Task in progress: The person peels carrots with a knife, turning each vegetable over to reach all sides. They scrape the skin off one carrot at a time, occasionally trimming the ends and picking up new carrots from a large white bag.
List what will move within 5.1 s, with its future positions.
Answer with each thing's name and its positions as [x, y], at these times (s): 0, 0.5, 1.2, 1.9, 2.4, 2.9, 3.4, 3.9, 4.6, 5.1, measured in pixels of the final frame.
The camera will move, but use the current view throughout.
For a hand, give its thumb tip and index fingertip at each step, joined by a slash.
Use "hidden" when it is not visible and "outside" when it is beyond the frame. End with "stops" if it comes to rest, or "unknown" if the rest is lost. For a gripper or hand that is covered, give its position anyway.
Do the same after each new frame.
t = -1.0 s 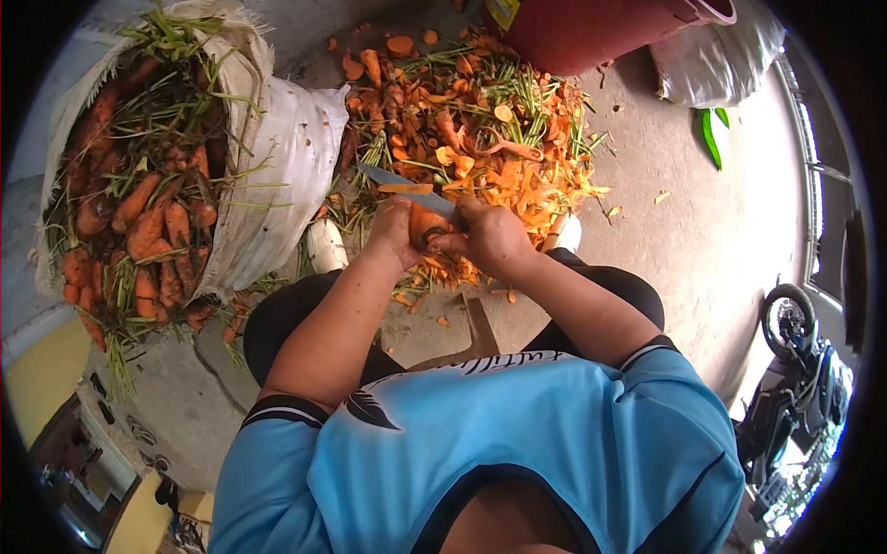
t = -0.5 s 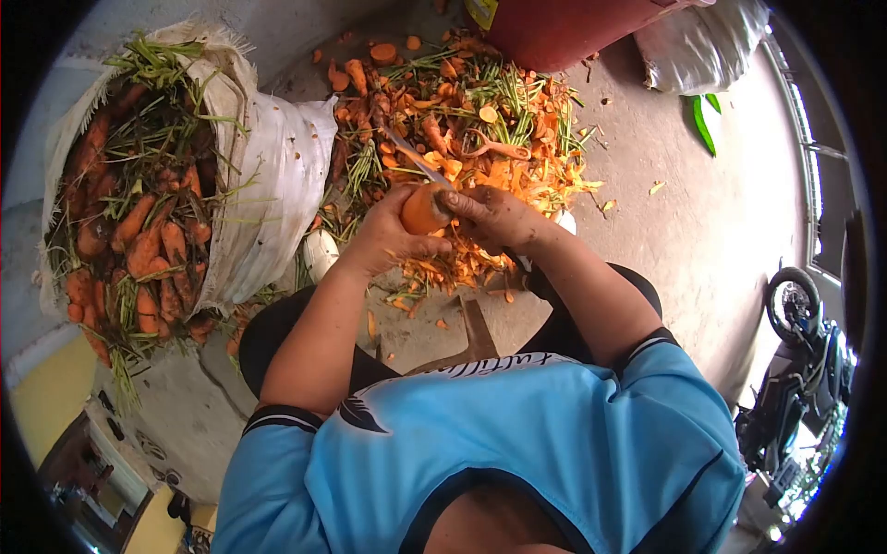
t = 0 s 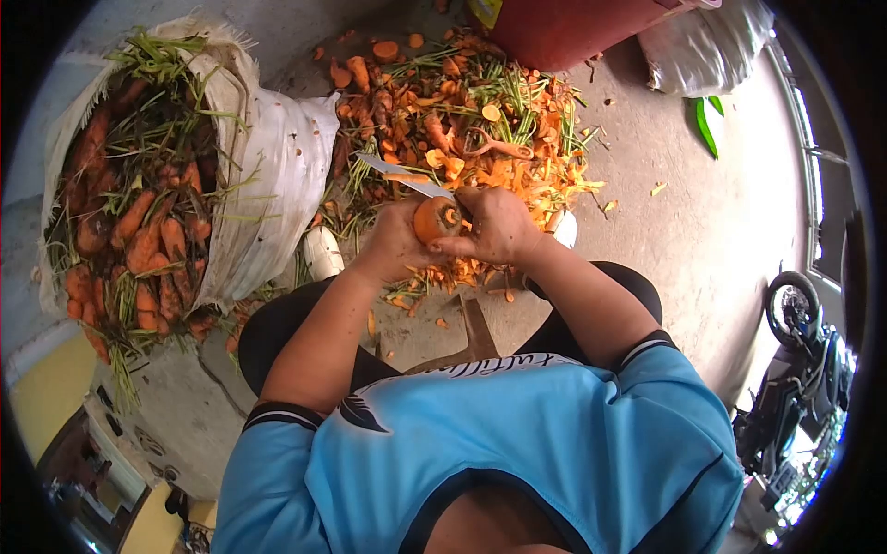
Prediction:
kitchen knife: [427, 187] [423, 178] [409, 173] [404, 169] [492, 193] [472, 129] [537, 116] [491, 168] [454, 211] [469, 172]
thick peeled carrot: [435, 220] [428, 208] [425, 205] [423, 203] [427, 207] [447, 187] hidden hidden hidden hidden
long unpeeled carrot: [132, 220] [132, 220] [132, 220] [132, 220] [132, 220] [132, 220] [132, 220] [139, 207] [275, 155] [419, 195]
left hand: [459, 259]/[447, 215] [453, 239]/[435, 200] [442, 225]/[424, 200] [441, 213]/[426, 191] [447, 227]/[445, 205] [394, 180]/[408, 182] [238, 202]/[229, 191] [129, 212]/[129, 207] [235, 166]/[237, 144] [393, 191]/[396, 182]
right hand: [435, 252]/[470, 217] [423, 225]/[456, 210] [428, 222]/[460, 221] [425, 219]/[453, 220] [482, 146]/[479, 187] [464, 164]/[459, 168] [533, 132]/[507, 135] [474, 208]/[478, 214] [461, 226]/[462, 238] [472, 196]/[472, 223]

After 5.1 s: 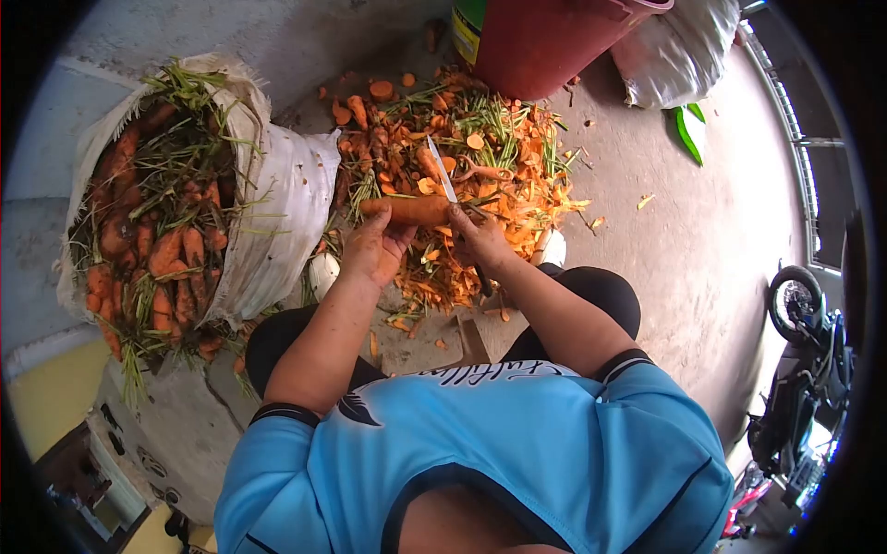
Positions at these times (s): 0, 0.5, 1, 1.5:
kitchen knife: [448, 187] [432, 197] [428, 213] [423, 214]
long unpeeled carrot: [407, 211] [424, 229] [423, 240] [419, 234]
left hand: [385, 206]/[388, 200] [433, 243]/[416, 207] [442, 250]/[433, 241] [419, 254]/[403, 232]
right hand: [450, 207]/[453, 231] [438, 213]/[437, 233] [437, 225]/[445, 234] [435, 225]/[436, 248]

